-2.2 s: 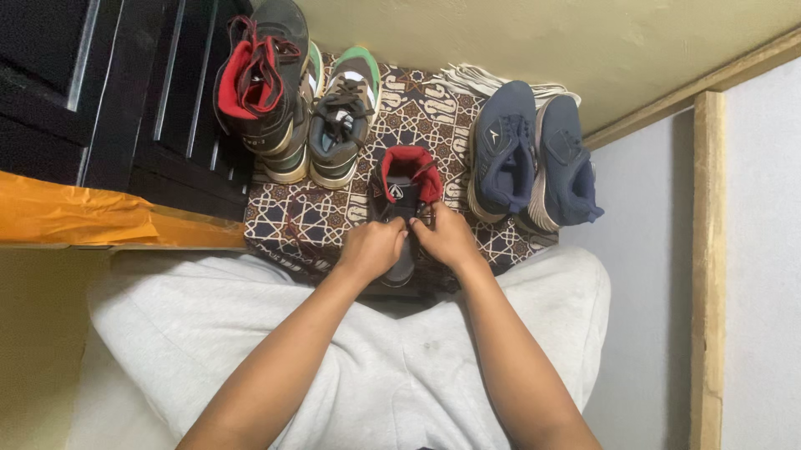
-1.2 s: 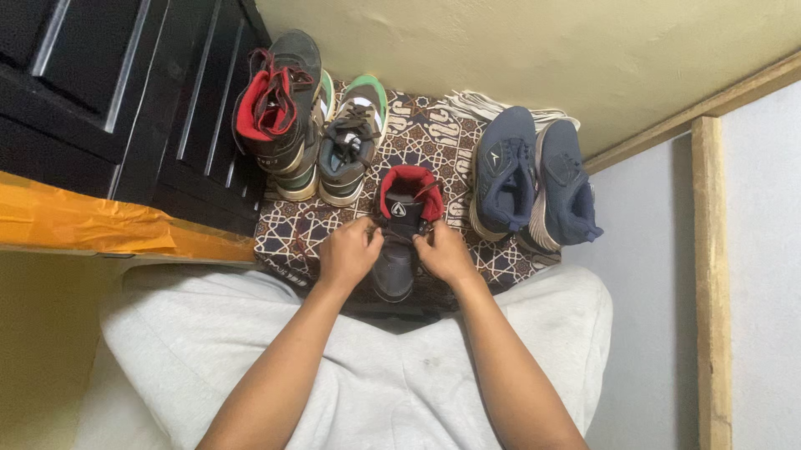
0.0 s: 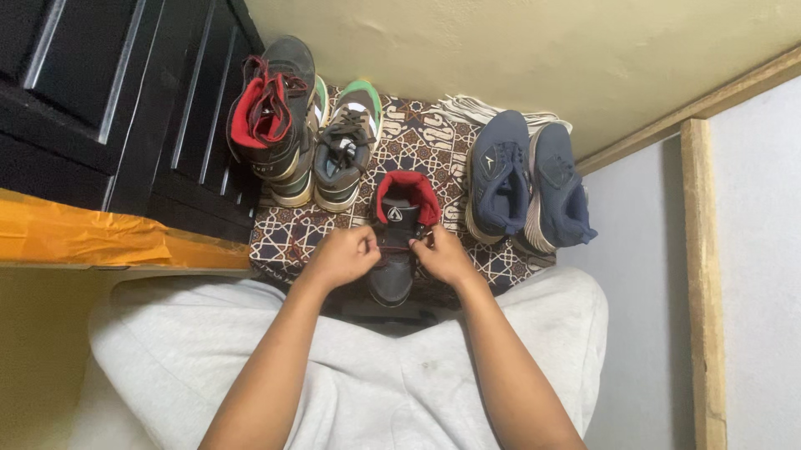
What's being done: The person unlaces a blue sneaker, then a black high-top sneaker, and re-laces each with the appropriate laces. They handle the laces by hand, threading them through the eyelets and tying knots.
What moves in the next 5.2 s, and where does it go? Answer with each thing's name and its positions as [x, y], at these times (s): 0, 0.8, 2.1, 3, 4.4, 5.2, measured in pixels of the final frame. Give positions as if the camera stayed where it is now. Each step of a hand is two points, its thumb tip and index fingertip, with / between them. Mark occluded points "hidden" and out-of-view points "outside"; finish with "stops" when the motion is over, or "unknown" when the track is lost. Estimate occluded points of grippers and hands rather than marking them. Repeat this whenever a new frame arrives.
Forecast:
dark red and black shoelace: [386, 247] [403, 247] [411, 238] [371, 243] [396, 232] [388, 237]
left hand: [374, 253]/[368, 249] [410, 254]/[407, 241] [405, 257]/[411, 231] [350, 207]/[347, 201] [375, 249]/[374, 235] [370, 245]/[374, 243]
right hand: [412, 243]/[424, 239] [415, 243]/[425, 238] [413, 243]/[425, 232] [416, 241]/[428, 235] [561, 214]/[508, 171] [403, 258]/[423, 259]

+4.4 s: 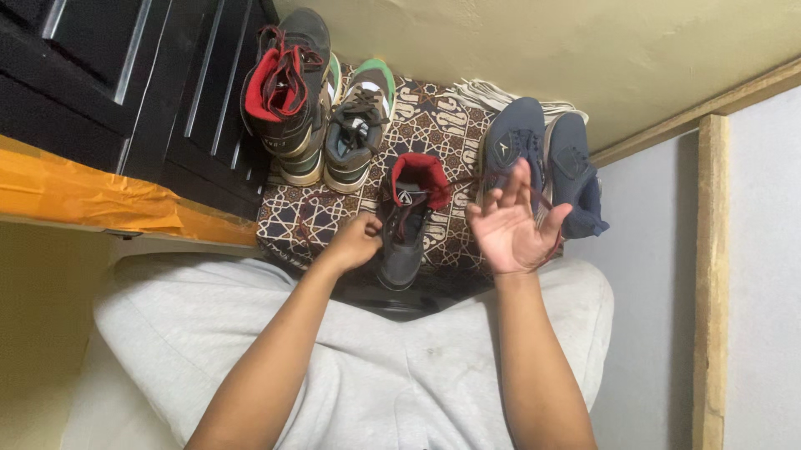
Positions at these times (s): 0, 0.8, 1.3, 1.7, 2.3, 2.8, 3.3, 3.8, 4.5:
dark red and black shoelace: [403, 221] [394, 227] [375, 229] [353, 216] [367, 225] [325, 200] [371, 229] [321, 213] [310, 223]
left hand: [380, 239]/[379, 225] [375, 234]/[380, 232] [361, 224]/[360, 226] [304, 198]/[301, 195] [354, 224]/[352, 225] [283, 177]/[284, 172] [376, 237]/[379, 222] [318, 199]/[311, 204] [313, 187]/[260, 160]
right hand: [574, 208]/[521, 163] [409, 248]/[429, 250] [397, 259]/[425, 242] [398, 256]/[423, 239] stops

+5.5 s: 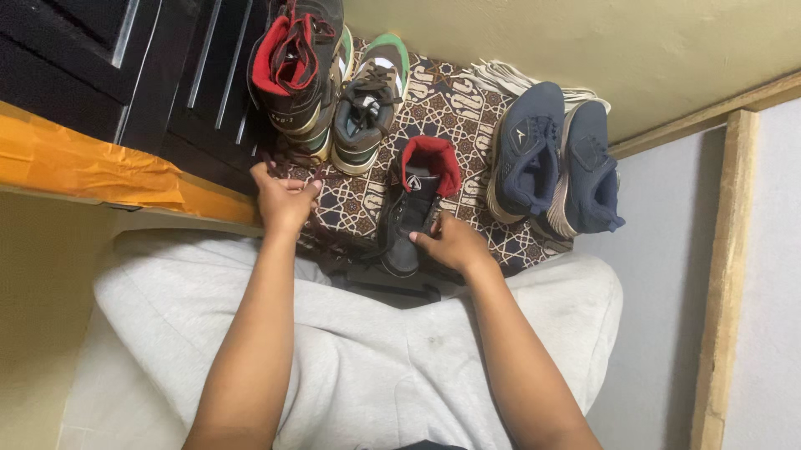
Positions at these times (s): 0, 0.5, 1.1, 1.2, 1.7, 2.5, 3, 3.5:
dark red and black shoelace: [315, 207] [353, 212] [367, 216] [370, 213] [365, 205] [365, 222] [411, 208] [416, 207]
left hand: [316, 184]/[275, 164] [365, 194]/[325, 185] [377, 200]/[376, 211] [358, 198]/[363, 212] [342, 181]/[333, 168] [347, 188]/[344, 187] [406, 212]/[405, 207] [410, 211]/[408, 209]
right hand: [411, 238]/[436, 232] [384, 236]/[387, 218] [396, 220]/[401, 215] [404, 214]/[410, 213] [399, 219]/[403, 217] [390, 236]/[391, 233] [419, 205]/[416, 201] [423, 206]/[420, 204]

